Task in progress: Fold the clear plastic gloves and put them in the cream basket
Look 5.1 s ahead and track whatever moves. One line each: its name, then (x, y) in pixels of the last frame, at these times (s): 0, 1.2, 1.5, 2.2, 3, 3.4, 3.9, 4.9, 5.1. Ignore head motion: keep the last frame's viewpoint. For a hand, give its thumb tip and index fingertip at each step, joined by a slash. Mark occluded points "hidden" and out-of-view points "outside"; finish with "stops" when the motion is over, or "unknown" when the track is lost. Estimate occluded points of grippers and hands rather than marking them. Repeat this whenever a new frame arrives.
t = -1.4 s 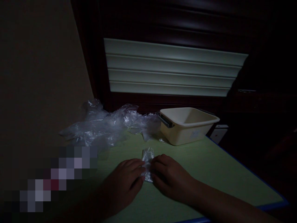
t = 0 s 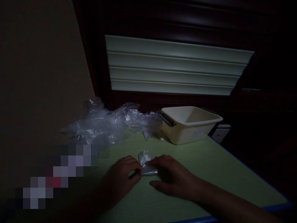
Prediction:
clear plastic glove: (147, 165) (149, 169) (146, 168) (147, 167) (151, 168) (152, 172) (153, 165) (155, 164) (174, 137)
left hand: (139, 172)/(144, 173) (142, 168)/(140, 172) (139, 170)/(143, 159) (141, 172)/(147, 166) (139, 179)/(149, 181) (146, 182)/(151, 179) (144, 172)/(145, 170) (140, 169)/(143, 175) (155, 151)/(159, 156)
right hand: (154, 183)/(148, 165) (152, 169)/(155, 175) (153, 171)/(149, 159) (154, 173)/(151, 172) (158, 164)/(154, 164) (157, 168)/(156, 172) (156, 161)/(160, 163) (159, 155)/(156, 163) (181, 132)/(176, 136)

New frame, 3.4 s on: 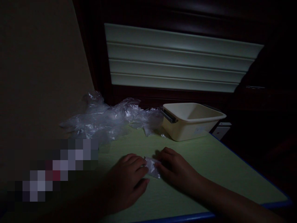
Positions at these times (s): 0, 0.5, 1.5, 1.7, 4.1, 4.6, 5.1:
clear plastic glove: (152, 167) (153, 161) (156, 160) (176, 133) (196, 127) (195, 131) hidden
left hand: (146, 178)/(151, 175) (144, 167)/(145, 166) (140, 165)/(143, 171) (155, 147)/(159, 152) unknown
right hand: (157, 164)/(156, 167) (157, 157)/(161, 159) (160, 152)/(157, 159) (183, 129)/(177, 133) (203, 124)/(200, 124) (200, 128)/(197, 129) (191, 119)/(189, 119)

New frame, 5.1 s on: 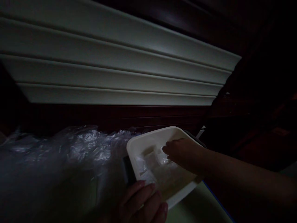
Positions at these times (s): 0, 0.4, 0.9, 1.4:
right hand: (170, 157)/(167, 156) (118, 155)/(117, 154) (4, 215)/outside outside

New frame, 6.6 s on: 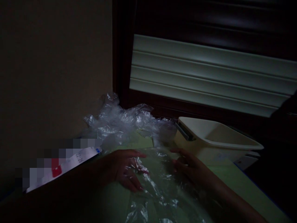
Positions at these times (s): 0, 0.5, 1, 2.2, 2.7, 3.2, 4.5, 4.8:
clear plastic glove: (159, 185) (159, 185) (158, 183) (156, 189) (157, 190) (162, 192) (162, 186) (161, 189)
right hand: (170, 160)/(168, 153) (175, 167)/(167, 155) (173, 164)/(170, 147) (164, 186)/(160, 172) (168, 176)/(162, 170) (175, 170)/(167, 170) (161, 208)/(158, 219) (159, 195)/(158, 204)

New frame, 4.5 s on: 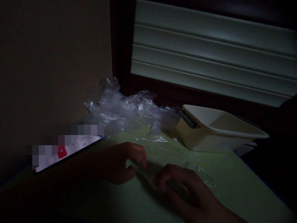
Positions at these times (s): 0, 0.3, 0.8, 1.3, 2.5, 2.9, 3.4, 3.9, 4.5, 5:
clear plastic glove: (163, 168) (163, 171) (161, 171) (163, 171) (163, 174) (164, 173) (165, 172) (164, 172) (166, 174) (165, 175)
left hand: (132, 167)/(146, 171) (140, 172)/(140, 173) (139, 167)/(134, 173) (141, 166)/(137, 170) (142, 165)/(141, 172) (147, 174)/(149, 180) (146, 174)/(148, 180) (145, 177)/(144, 186) (153, 187)/(156, 187) (154, 186)/(150, 190)
right hand: (163, 187)/(160, 195) (161, 176)/(160, 183) (167, 168)/(159, 158) (156, 184)/(147, 178) (173, 177)/(161, 181) (182, 201)/(161, 203) outside (172, 199)/(173, 205) (166, 166)/(172, 168) (167, 168)/(171, 161)

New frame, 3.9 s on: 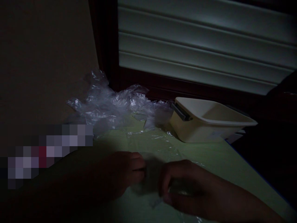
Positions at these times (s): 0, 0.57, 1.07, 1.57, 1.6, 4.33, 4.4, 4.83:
left hand: (139, 175)/(138, 184) (146, 184)/(149, 184) (147, 184)/(144, 188) (151, 198)/(142, 197) (151, 199)/(142, 198) unknown
right hand: (164, 196)/(165, 203) (157, 163)/(165, 164) (160, 164)/(164, 156) (162, 164)/(160, 163) (162, 163)/(160, 164) (168, 189)/(161, 196) (168, 186)/(162, 191) (166, 182)/(163, 173)

